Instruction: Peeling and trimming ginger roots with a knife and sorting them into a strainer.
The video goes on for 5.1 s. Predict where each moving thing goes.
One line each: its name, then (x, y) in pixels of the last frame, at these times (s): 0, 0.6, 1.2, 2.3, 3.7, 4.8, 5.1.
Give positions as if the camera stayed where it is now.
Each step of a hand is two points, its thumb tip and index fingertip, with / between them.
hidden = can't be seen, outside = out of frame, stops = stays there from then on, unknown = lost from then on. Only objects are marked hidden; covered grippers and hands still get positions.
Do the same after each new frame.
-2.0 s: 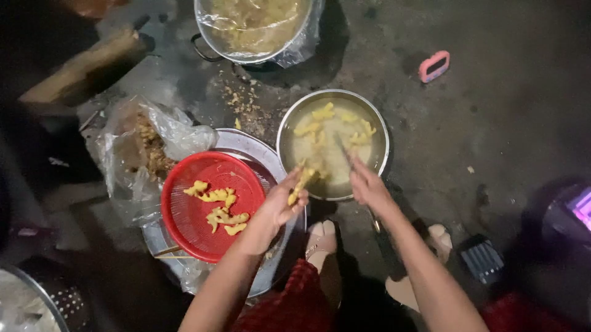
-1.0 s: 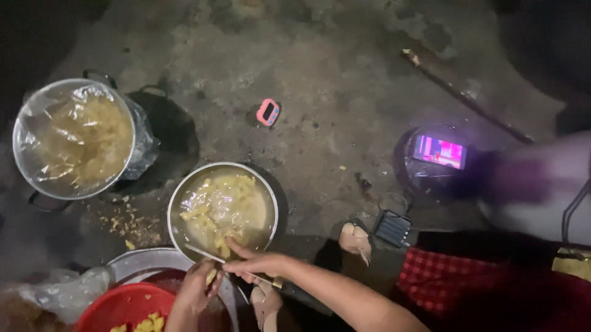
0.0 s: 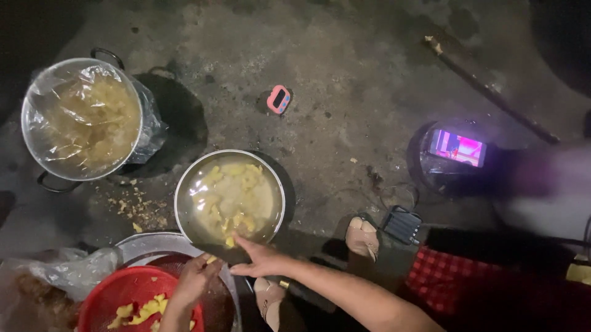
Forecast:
black-handled knife: (275, 281) (293, 268) (292, 267) (289, 271) (298, 253) (289, 281) (289, 279)
peeled yellow ginger root: (211, 261) (221, 244) (219, 250) (229, 256) (229, 259) (220, 254) (217, 258)
left hand: (222, 260)/(227, 252) (217, 250)/(218, 240) (220, 261)/(215, 247) (225, 253)/(231, 244) (230, 271)/(235, 258) (227, 254)/(222, 237) (227, 258)/(221, 242)
right hand: (230, 274)/(232, 233) (246, 248)/(244, 222) (243, 242)/(243, 225) (245, 249)/(235, 231) (261, 224)/(254, 228) (241, 261)/(234, 234) (244, 265)/(232, 241)

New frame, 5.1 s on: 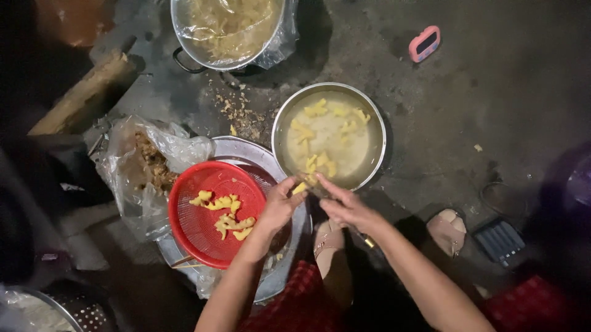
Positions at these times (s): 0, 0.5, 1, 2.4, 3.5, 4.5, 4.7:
black-handled knife: (362, 237) (352, 238) (366, 234) (370, 211) (362, 233) (363, 233) (376, 221)
peeled yellow ginger root: (300, 187) (296, 203) (303, 188) (314, 177) (306, 178) (309, 182) (304, 182)
left hand: (309, 192)/(308, 175) (303, 186)/(307, 185) (304, 190)/(306, 177) (315, 175)/(304, 159) (313, 191)/(310, 171) (312, 193)/(311, 181) (307, 192)/(305, 176)
right hand: (325, 205)/(318, 178) (310, 213)/(322, 167) (329, 197)/(322, 172) (342, 158)/(338, 182) (327, 191)/(325, 166) (329, 189)/(323, 172) (353, 166)/(352, 191)

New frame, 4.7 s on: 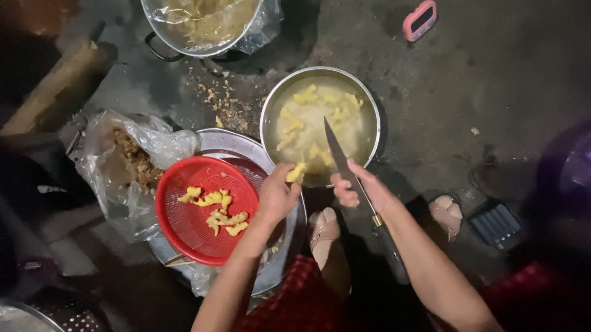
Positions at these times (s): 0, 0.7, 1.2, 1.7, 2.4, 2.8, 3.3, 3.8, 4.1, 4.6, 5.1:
black-handled knife: (372, 211) (364, 198) (367, 225) (364, 225) (383, 208) (356, 231) (365, 232) (384, 216) (367, 229) (387, 207) (363, 232)
peeled yellow ginger root: (295, 173) (295, 162) (301, 168) (302, 170) (304, 171) (307, 172) (306, 170) (305, 173) (308, 179) (302, 181) (304, 181)
left hand: (300, 183)/(297, 167) (291, 156)/(295, 157) (294, 166)/(304, 157) (303, 179)/(306, 164) (298, 184)/(298, 169) (303, 183)/(303, 168) (307, 184)/(297, 169) (303, 184)/(294, 177) (314, 195)/(300, 176) (299, 197)/(296, 181) (308, 192)/(302, 173)
right hand: (347, 154)/(346, 180) (333, 140)/(335, 167) (333, 174)/(333, 197) (328, 182)/(319, 170) (361, 159)/(348, 167) (318, 196)/(321, 172) (326, 190)/(324, 177) (360, 166)/(356, 187) (332, 181)/(327, 181) (363, 156)/(353, 162) (327, 195)/(324, 177)

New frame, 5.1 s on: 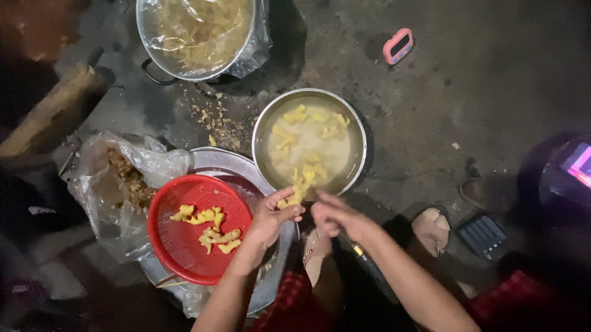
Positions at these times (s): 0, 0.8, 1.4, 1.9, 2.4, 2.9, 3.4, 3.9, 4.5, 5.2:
black-handled knife: (353, 245) (371, 226) (346, 203) (348, 243) (349, 246) (356, 240) (346, 236) (345, 241) (370, 219) (343, 233)
peeled yellow ginger root: (295, 196) (300, 188) (290, 186) (285, 194) (295, 201) (292, 193) (297, 187) (286, 187) (286, 186) (278, 190)
left hand: (299, 207)/(293, 188) (290, 212)/(295, 198) (288, 197)/(284, 188) (294, 199)/(287, 189) (300, 204)/(295, 197) (293, 203)/(292, 184) (299, 202)/(298, 185) (290, 192)/(284, 183) (284, 199)/(274, 184) (280, 198)/(281, 189)
right hand: (317, 209)/(315, 192) (341, 178)/(329, 189) (316, 165)/(321, 166) (309, 202)/(312, 188) (311, 201)/(304, 194) (313, 207)/(310, 184) (309, 204)/(309, 185) (306, 199)/(317, 218) (344, 174)/(343, 179) (306, 201)/(294, 179)

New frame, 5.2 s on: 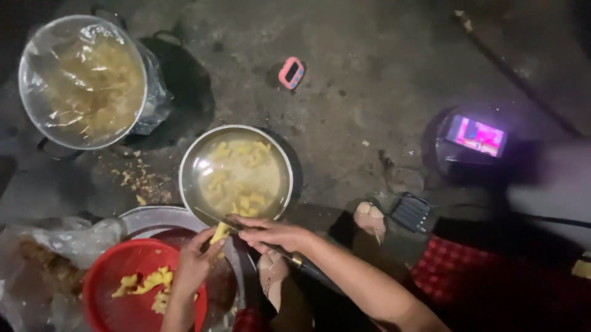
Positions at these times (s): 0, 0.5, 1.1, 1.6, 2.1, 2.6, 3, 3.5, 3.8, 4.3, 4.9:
black-handled knife: (288, 255) (292, 256) (289, 257) (291, 251) (296, 209) (293, 231) (290, 222) (272, 233) (278, 221) (276, 235) (298, 257)
peeled yellow ginger root: (220, 232) (218, 234) (215, 235) (229, 229) (226, 230) (224, 226) (231, 228) (242, 226) (241, 226) (242, 235) (222, 219)
left hand: (223, 240)/(222, 231) (229, 234)/(225, 226) (225, 234)/(222, 231) (232, 238)/(228, 230) (221, 226)/(227, 223) (227, 228)/(228, 222) (237, 228)/(233, 225) (238, 220)/(238, 212) (238, 229)/(237, 213) (243, 226)/(241, 219) (231, 222)/(221, 214)
right hand: (242, 237)/(230, 217) (240, 240)/(232, 214) (245, 249)/(235, 216) (247, 233)/(242, 206) (269, 178)/(270, 188) (257, 198)/(260, 182) (263, 197)/(262, 185) (255, 222)/(263, 240) (265, 209)/(272, 227) (258, 227)/(255, 226) (258, 216)/(265, 239)

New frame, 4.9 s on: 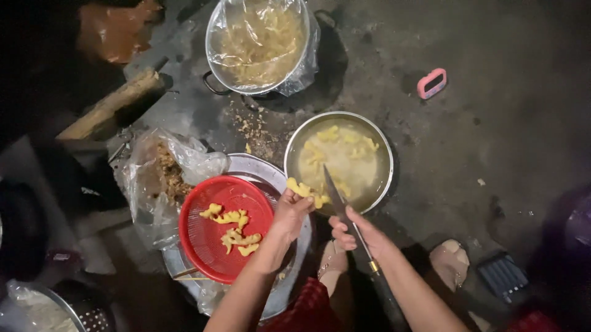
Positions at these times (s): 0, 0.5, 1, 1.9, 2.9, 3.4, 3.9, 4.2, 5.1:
black-handled knife: (369, 258) (355, 260) (371, 250) (386, 245) (383, 226) (369, 224) (375, 225) (357, 245) (358, 250)
peeled yellow ginger root: (306, 193) (305, 205) (311, 207) (317, 201) (312, 187) (322, 180) (305, 187) (306, 192) (309, 193)
left hand: (312, 198)/(305, 188) (316, 210)/(312, 199) (317, 208)/(315, 210) (308, 204)/(307, 195) (310, 194)/(306, 186) (319, 186)/(317, 189) (298, 193)/(301, 185) (308, 197)/(306, 187) (309, 202)/(313, 195)
right hand: (347, 204)/(343, 227) (328, 213)/(335, 198) (349, 196)/(350, 211) (365, 196)/(360, 178) (369, 173)/(364, 193) (344, 176)/(347, 178) (353, 184)/(347, 170) (335, 208)/(339, 188) (334, 203)/(339, 224)

